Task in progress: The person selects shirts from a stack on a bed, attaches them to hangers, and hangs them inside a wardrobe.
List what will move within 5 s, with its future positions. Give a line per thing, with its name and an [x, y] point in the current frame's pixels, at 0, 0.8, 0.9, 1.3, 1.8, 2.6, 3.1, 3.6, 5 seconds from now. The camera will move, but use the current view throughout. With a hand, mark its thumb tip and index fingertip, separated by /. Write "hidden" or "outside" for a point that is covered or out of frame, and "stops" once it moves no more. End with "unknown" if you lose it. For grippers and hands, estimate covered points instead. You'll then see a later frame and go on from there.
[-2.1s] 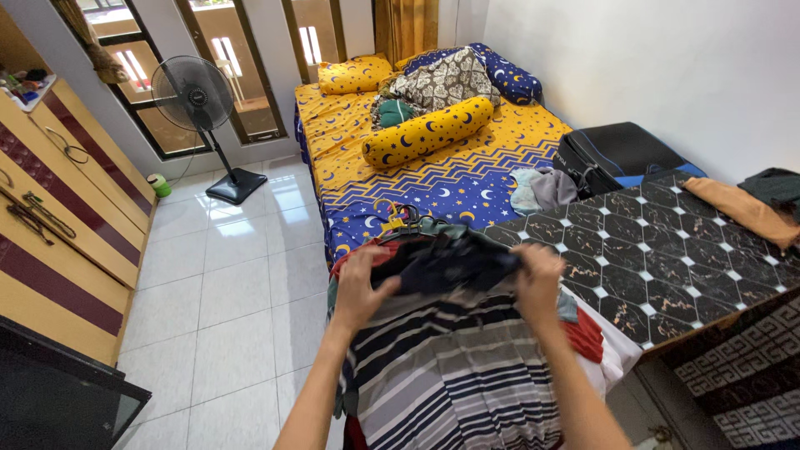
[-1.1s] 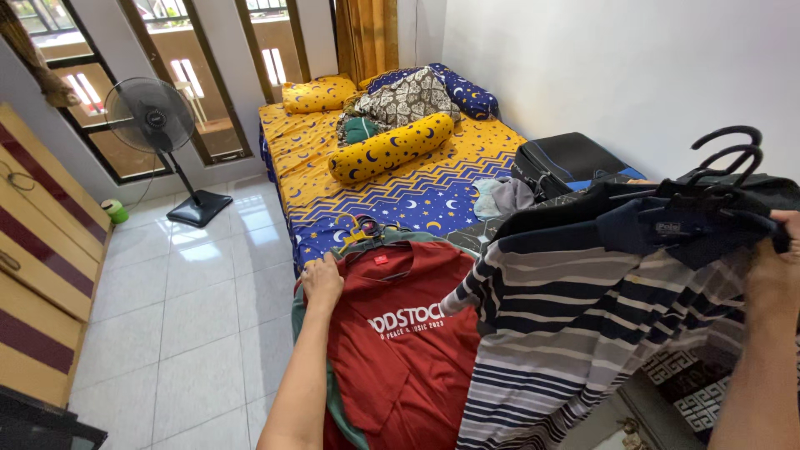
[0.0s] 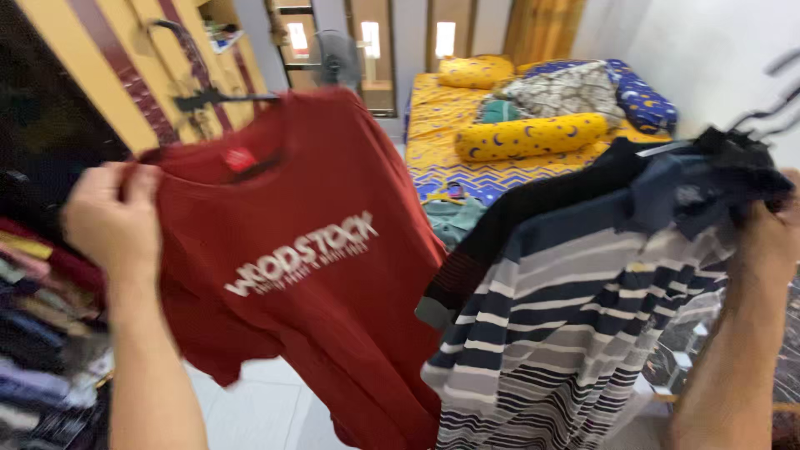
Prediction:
red Woodstock T-shirt on a hanger: [306, 262] [80, 357] [32, 375] outside outside outside outside outside [58, 361]
striped polo and dark shirt bunch on hangers: [588, 306] [322, 245] stops
left hand: [150, 170]/[135, 176] outside outside outside outside outside outside outside outside
right hand: [746, 188]/[764, 175] [267, 214]/[270, 163] [144, 212]/[144, 143] [63, 283]/[66, 277] [52, 239]/[37, 228] [129, 296]/[132, 287] [135, 296]/[131, 295] outside [40, 189]/[52, 194]

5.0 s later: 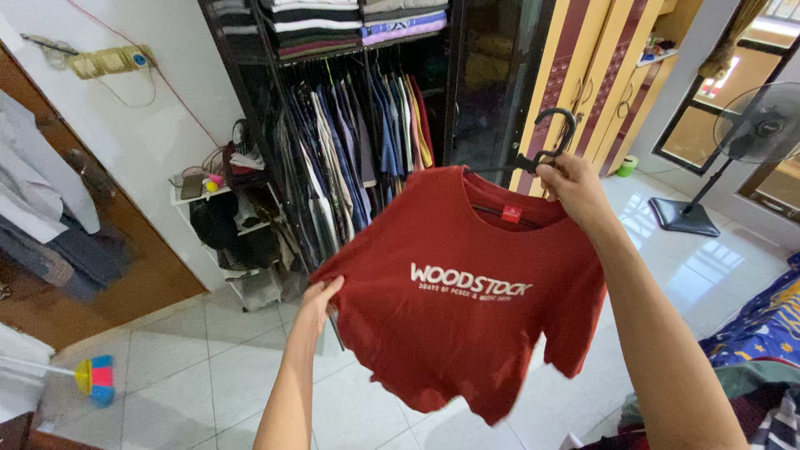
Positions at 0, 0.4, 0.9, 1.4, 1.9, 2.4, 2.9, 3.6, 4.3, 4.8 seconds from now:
red Woodstock T-shirt on a hanger: [462, 294] [450, 270] [453, 295] [469, 309] [505, 291] [519, 239] [488, 198] [492, 160] [487, 141] [479, 151]
left hand: [341, 278]/[339, 281] [353, 285]/[352, 281] [454, 353]/[464, 360] [396, 303]/[402, 298] [385, 252]/[377, 250] [392, 194]/[378, 179] [378, 141]/[366, 124] [425, 121]/[420, 105] [439, 132]/[439, 126] [413, 155]/[411, 154]
right hand: [541, 167]/[540, 173] [515, 159]/[511, 162] [480, 163]/[507, 131] [506, 167]/[537, 135] [520, 185]/[534, 155] [534, 183]/[532, 161] [518, 147]/[513, 131] [512, 126]/[505, 112] [503, 125]/[502, 119] [490, 140]/[487, 135]

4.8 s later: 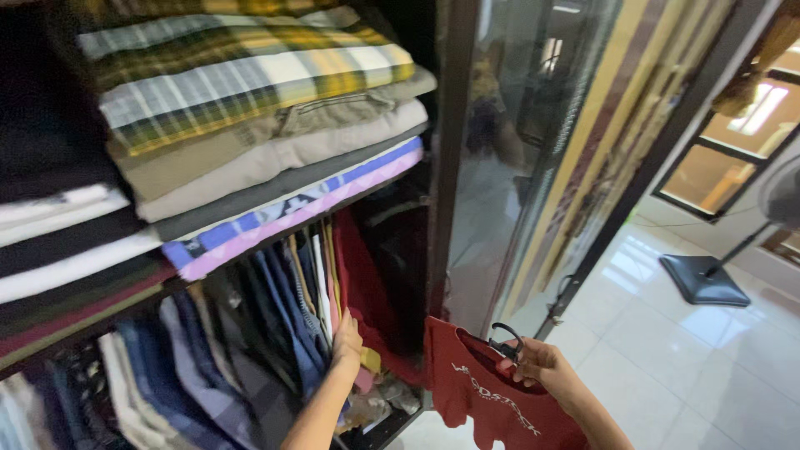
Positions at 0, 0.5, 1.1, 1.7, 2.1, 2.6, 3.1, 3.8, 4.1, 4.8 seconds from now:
red Woodstock T-shirt on a hanger: [498, 397] [419, 361] [383, 309] [392, 299] [387, 299] [384, 296] [376, 295] [384, 291] [384, 296] [374, 304]
left hand: [356, 345]/[353, 334] [321, 362]/[321, 342] [357, 358]/[354, 356] [325, 292]/[328, 259] [332, 287]/[338, 257] [327, 290]/[337, 257] [329, 297]/[334, 285] [331, 300]/[337, 284] [342, 308]/[349, 286] [334, 297]/[334, 258]
right hand: [517, 370]/[506, 349] [415, 320]/[408, 302] [355, 224]/[348, 208] [333, 191]/[332, 184] [333, 212]/[333, 207] [380, 273]/[366, 234] [370, 327]/[389, 274] [363, 319]/[372, 299] [388, 337]/[391, 315] [359, 265]/[360, 237]

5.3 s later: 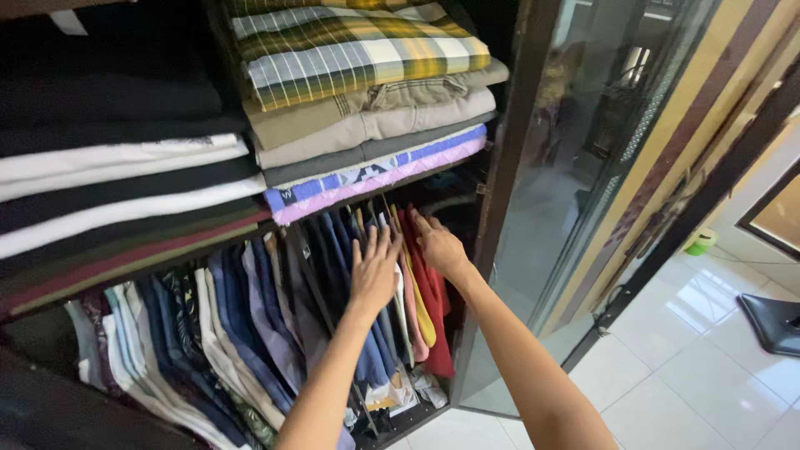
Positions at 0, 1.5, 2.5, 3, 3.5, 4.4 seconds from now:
left hand: [397, 273]/[398, 235] outside unknown
right hand: [419, 239]/[413, 209] outside unknown

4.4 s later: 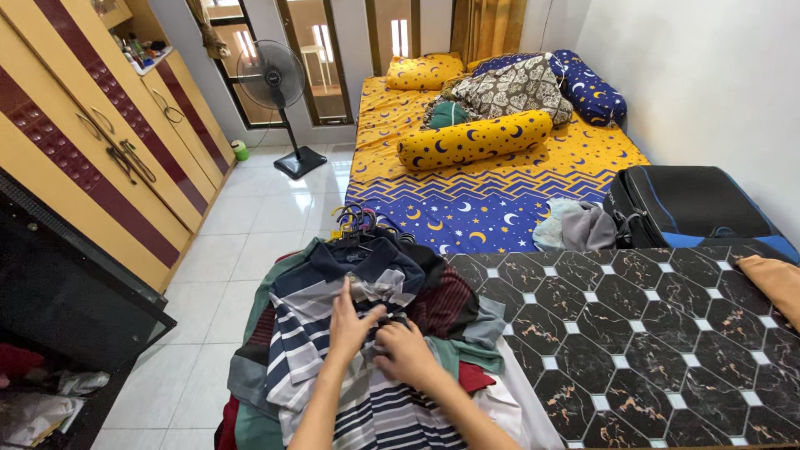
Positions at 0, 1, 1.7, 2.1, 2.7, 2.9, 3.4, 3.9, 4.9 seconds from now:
striped polo and dark shirt bunch on hangers: [350, 350] [356, 376] [358, 391] [369, 401] [350, 380] [380, 340] [581, 340] [561, 359] [553, 365]
maroon Giordano T-shirt on a hanger: hidden hidden [287, 269] [287, 269] [287, 269] [287, 269] [287, 269] [287, 269] outside
green polo on a yellow hanger: [260, 344] [260, 344] [327, 297] [339, 314] [326, 275] [294, 229] [350, 433] [391, 400] outside
left hand: [381, 309]/[343, 277] [334, 304]/[327, 297] [326, 298]/[331, 300] [326, 318]/[332, 318] [300, 297]/[303, 289] [292, 290]/[229, 246] [423, 298]/[435, 290] [322, 258]/[313, 238] outside/[24, 287]
right hand: [376, 359]/[381, 346] [367, 339]/[379, 326] [380, 326]/[369, 316] [375, 343]/[365, 334] [383, 306]/[374, 285] [458, 279]/[453, 240] [668, 241]/[694, 230] [630, 296]/[657, 271] [613, 285]/[631, 269]

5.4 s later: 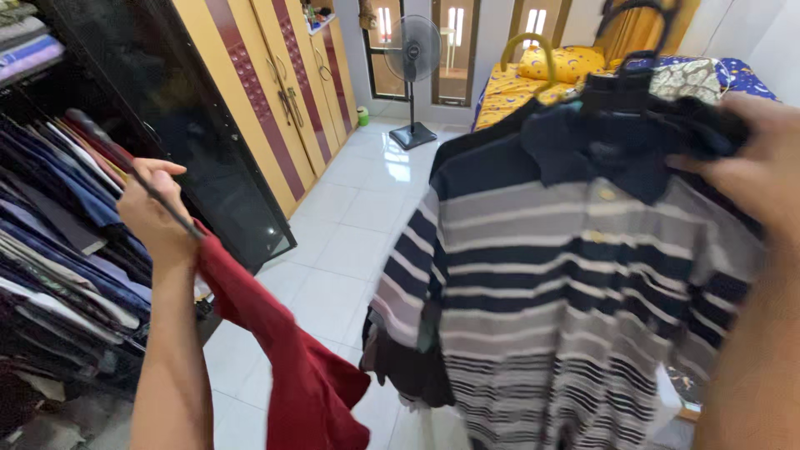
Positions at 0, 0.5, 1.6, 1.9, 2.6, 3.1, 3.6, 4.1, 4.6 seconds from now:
striped polo and dark shirt bunch on hangers: [569, 281] [477, 416] stops
maroon Giordano T-shirt on a hanger: [288, 363] [292, 328] [490, 281] [485, 284] [474, 296] [480, 302] [496, 297] [496, 308] [507, 325]
left hand: [159, 176]/[178, 178] [293, 173]/[274, 171] [411, 268]/[395, 276] [406, 266]/[395, 272] [386, 303]/[390, 306] [369, 270]/[373, 270] [409, 332]/[396, 298] [388, 341]/[391, 338] [369, 365]/[366, 358]
right hand: [675, 167]/[707, 142] [471, 253]/[458, 232] [560, 288]/[573, 300] [549, 293]/[567, 310] [565, 314]/[563, 313] [611, 333]/[600, 328] [561, 360]/[580, 347] [573, 402]/[570, 391] [651, 427]/[648, 399]

